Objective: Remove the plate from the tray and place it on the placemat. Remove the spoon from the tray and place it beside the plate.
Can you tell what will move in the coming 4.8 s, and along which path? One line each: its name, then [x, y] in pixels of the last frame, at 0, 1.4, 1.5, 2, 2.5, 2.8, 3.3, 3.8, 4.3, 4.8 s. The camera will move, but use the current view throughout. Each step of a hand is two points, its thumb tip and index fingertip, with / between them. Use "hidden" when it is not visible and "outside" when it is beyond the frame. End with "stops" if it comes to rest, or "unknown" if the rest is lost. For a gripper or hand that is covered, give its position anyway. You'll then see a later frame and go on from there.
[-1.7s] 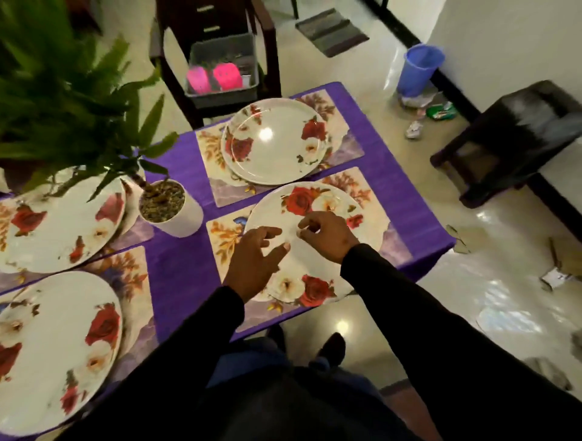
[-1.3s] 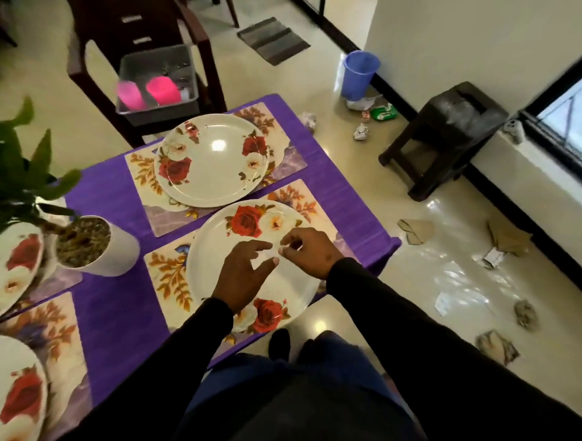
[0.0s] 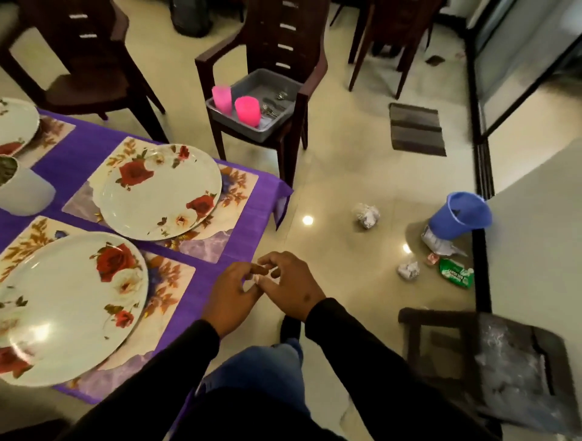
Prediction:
left hand: [262, 282]/[265, 271] [301, 63]/[298, 61] [298, 58]/[296, 57] [292, 62]/[290, 66] [284, 89]/[287, 89] [287, 96]/[290, 97] [282, 97]/[285, 95] [282, 99]/[282, 103] [284, 97]/[285, 92] [281, 93]/[279, 92]
right hand: [257, 274]/[257, 265] [304, 54]/[301, 52] [300, 48]/[298, 47] [284, 54]/[287, 60] [290, 89]/[290, 91] [290, 94]/[290, 95] [286, 90]/[287, 92] [286, 87]/[288, 88] [286, 88]/[287, 88] [287, 93]/[289, 98]

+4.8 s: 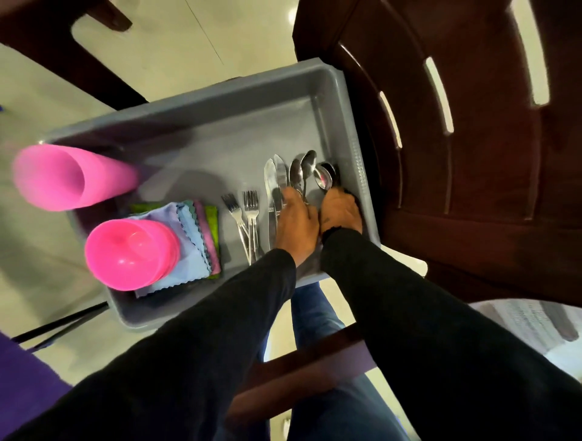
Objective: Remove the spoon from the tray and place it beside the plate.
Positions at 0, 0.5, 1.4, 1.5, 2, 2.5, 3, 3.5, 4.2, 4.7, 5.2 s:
steel spoon: hidden [293, 164] hidden hidden hidden outside outside outside outside outside outside
steel spoon: hidden [309, 153] hidden hidden hidden hidden outside outside outside outside outside
steel spoon: hidden [262, 153] hidden hidden hidden outside outside outside outside outside outside
steel spoon: hidden [251, 165] hidden hidden outside outside outside outside outside outside outside
left hand: [304, 205]/[302, 199] [263, 177]/[268, 185] unknown
right hand: [332, 197]/[334, 198] [297, 167]/[300, 189] unknown

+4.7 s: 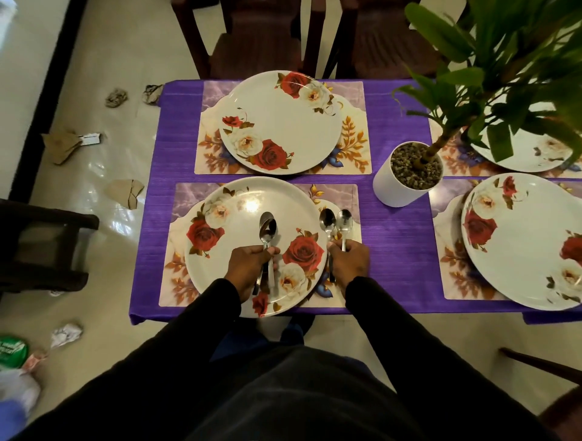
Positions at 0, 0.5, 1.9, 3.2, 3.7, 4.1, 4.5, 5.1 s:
steel spoon: [329, 239] [337, 241] [334, 248] stops
steel spoon: [344, 240] [352, 244] [348, 246] [347, 237] [338, 246] [358, 257] [432, 263] [552, 253]
steel spoon: [269, 247] [271, 248] [280, 252] [289, 249] [300, 250] [329, 256] [412, 256] [480, 244]
steel spoon: [264, 253] [266, 253] [275, 256] [283, 253] [294, 256] [322, 260] [405, 257] [474, 246]
left hand: [274, 252]/[278, 254] [276, 251]/[280, 253] [284, 253]/[289, 258] [293, 252]/[299, 255] [304, 257]/[310, 261] [332, 260]/[334, 270] [415, 260]/[420, 265] [484, 246]/[488, 249]
right hand: [332, 241]/[328, 248] [339, 245]/[335, 246] [337, 248]/[337, 247] [346, 238]/[338, 243] [342, 245]/[331, 248] [355, 255]/[353, 251] [424, 257]/[429, 258] [548, 247]/[550, 247]

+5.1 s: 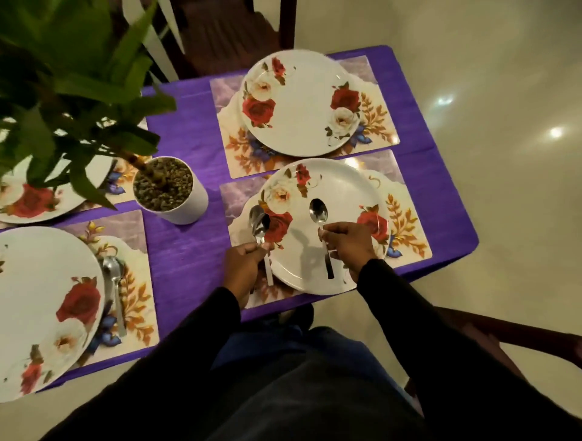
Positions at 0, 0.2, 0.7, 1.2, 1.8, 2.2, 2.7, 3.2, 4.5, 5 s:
steel spoon: [324, 236] [342, 227] [397, 202] [396, 215] [398, 215] [396, 215] [396, 215] [397, 215] [401, 210] [401, 210]
steel spoon: [263, 244] [285, 232] [316, 225] [290, 227] [289, 233] [291, 233] [293, 234] [288, 234] [287, 234] [336, 209]
steel spoon: [257, 247] [281, 235] [311, 230] [286, 235] [285, 238] [286, 239] [287, 239] [282, 238] [283, 238] [329, 215]
left hand: [267, 245]/[272, 246] [287, 235]/[294, 237] [316, 227]/[325, 228] [291, 230]/[295, 233] [291, 233]/[295, 235] [293, 235]/[296, 240] [294, 235]/[298, 239] [289, 234]/[292, 236] [289, 234]/[291, 237] [335, 210]/[347, 213]
right hand: [320, 231]/[320, 232] [338, 225]/[339, 225] [392, 203]/[392, 203] [393, 214]/[394, 220] [390, 202]/[389, 203] [392, 204]/[388, 203] [394, 201]/[391, 199] [393, 196]/[395, 192] [398, 190]/[400, 191] [378, 186]/[374, 193]

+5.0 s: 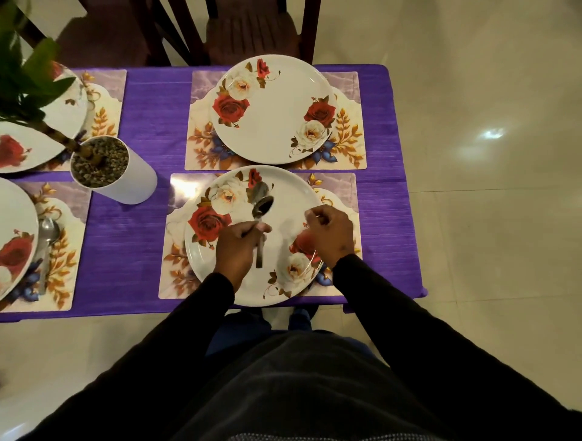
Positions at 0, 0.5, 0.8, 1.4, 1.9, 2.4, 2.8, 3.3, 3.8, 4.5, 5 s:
steel spoon: [260, 224] [293, 232] [288, 229] [308, 193] [388, 176] [393, 151] [388, 123] [372, 77] [349, 68] [294, 89] [277, 78]
steel spoon: [251, 227] [285, 238] [278, 234] [281, 202] [368, 180] [373, 165] [370, 137] [374, 100] [352, 94] [325, 88] [316, 86]
left hand: [260, 225]/[270, 230] [293, 233]/[306, 238] [287, 229]/[298, 232] [286, 192]/[299, 204] [379, 162]/[390, 178] [379, 151]/[391, 161] [374, 124]/[388, 127] [370, 89]/[377, 87] [345, 85]/[353, 72] [325, 88]/[316, 79] [314, 87]/[304, 81]
right hand: [312, 210]/[309, 215] [296, 221]/[290, 230] [284, 222]/[280, 228] [306, 186]/[301, 195] [389, 174]/[385, 184] [395, 149]/[393, 156] [394, 121]/[388, 126] [375, 74]/[371, 79] [350, 68]/[352, 70] [295, 88]/[295, 90] [278, 75]/[279, 80]

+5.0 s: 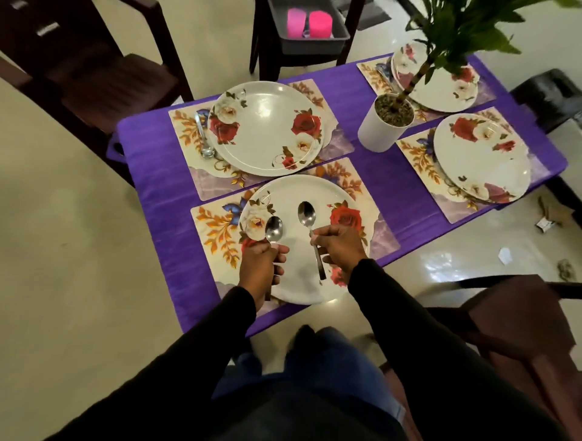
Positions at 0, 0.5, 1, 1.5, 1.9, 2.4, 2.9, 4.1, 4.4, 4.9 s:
steel spoon: [313, 238] [357, 210] [363, 213] [359, 213] [354, 212] [358, 211] [361, 217] stops
steel spoon: [271, 253] [304, 229] [313, 238] [243, 248] [231, 246] [244, 241] [304, 241] [293, 247] stops
left hand: [273, 248]/[286, 252] [311, 223]/[318, 232] [321, 228]/[323, 246] [254, 240]/[242, 244] [239, 236]/[230, 239] [252, 227]/[244, 235] [308, 233]/[306, 242] [297, 239]/[292, 246] stops
right hand: [314, 241]/[311, 239] [359, 214]/[358, 209] [364, 215]/[360, 215] [360, 216]/[356, 218] [354, 213]/[351, 214] [359, 213]/[356, 213] [366, 213]/[362, 216] [360, 212]/[357, 213] [355, 212]/[352, 212] [355, 209]/[352, 210]

